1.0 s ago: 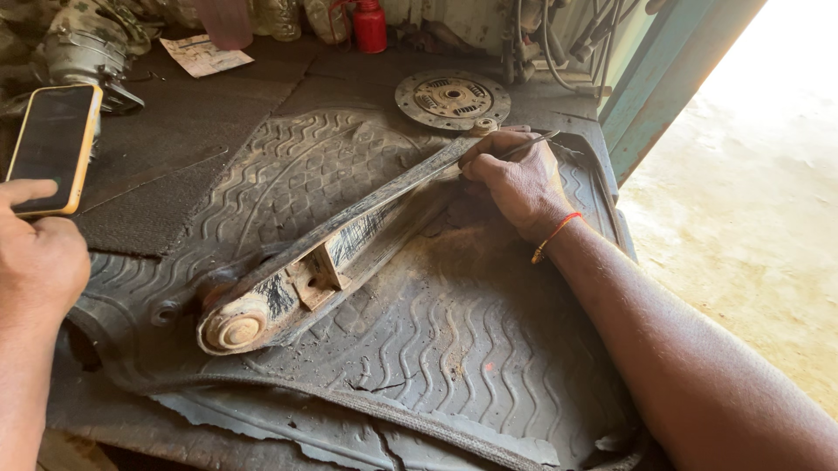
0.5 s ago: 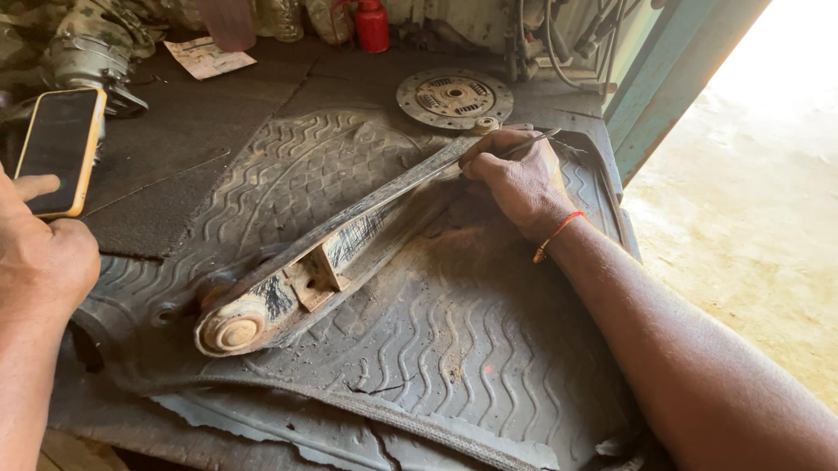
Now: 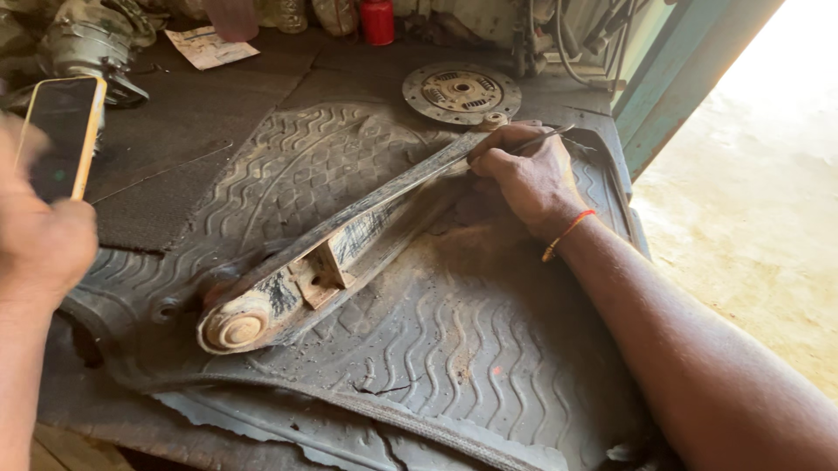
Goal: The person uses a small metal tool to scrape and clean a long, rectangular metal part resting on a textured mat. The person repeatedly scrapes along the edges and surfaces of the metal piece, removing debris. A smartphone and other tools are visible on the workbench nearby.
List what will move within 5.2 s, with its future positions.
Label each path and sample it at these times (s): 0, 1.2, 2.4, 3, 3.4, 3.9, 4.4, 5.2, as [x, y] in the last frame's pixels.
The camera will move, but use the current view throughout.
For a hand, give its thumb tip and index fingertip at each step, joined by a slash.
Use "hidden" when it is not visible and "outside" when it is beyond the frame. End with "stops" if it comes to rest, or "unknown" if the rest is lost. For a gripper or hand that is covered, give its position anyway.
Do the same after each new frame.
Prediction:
long metal suspension arm: [356, 241] [356, 241] [356, 241] [356, 241] [361, 239] [369, 222] [355, 220] [361, 239]
thin flat metal scraper: [540, 139] [539, 138] [539, 137] [532, 142] [535, 137] [546, 138] [565, 131] [543, 138]
left hand: [62, 208]/[30, 159] [2, 214]/[8, 195] [39, 206]/[32, 183] [216, 123]/[216, 81] [316, 282]/[270, 228] [293, 207]/[269, 176] [274, 150]/[288, 131] [306, 185]/[312, 156]
right hand: [481, 161]/[471, 160] [483, 161]/[474, 158] [481, 159]/[474, 157] [478, 164]/[472, 167] [481, 163]/[477, 166] [492, 156]/[484, 156] [514, 141]/[509, 144] [503, 148]/[498, 154]

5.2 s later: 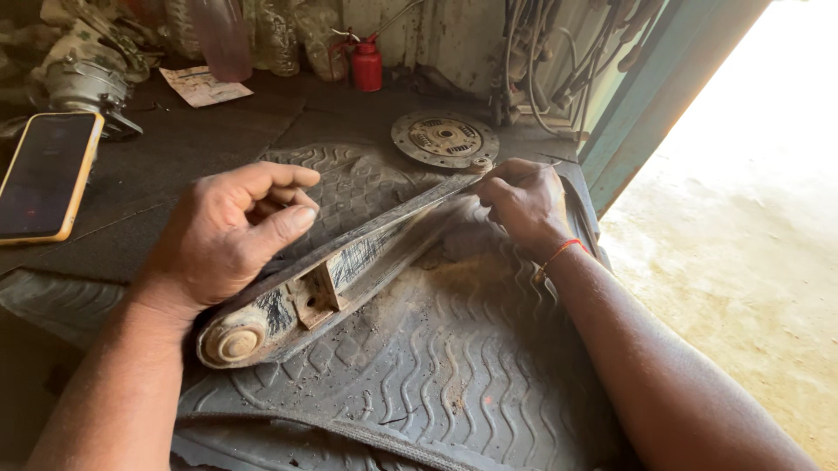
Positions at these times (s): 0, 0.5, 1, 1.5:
thin flat metal scraper: [526, 175] [533, 174] [547, 166] [548, 167]
left hand: [311, 213]/[315, 185] [250, 172]/[256, 151] [251, 191]/[263, 183] [254, 192]/[267, 183]
right hand: [490, 183]/[485, 188] [491, 181]/[488, 187] [514, 167]/[512, 172] [521, 173]/[515, 169]

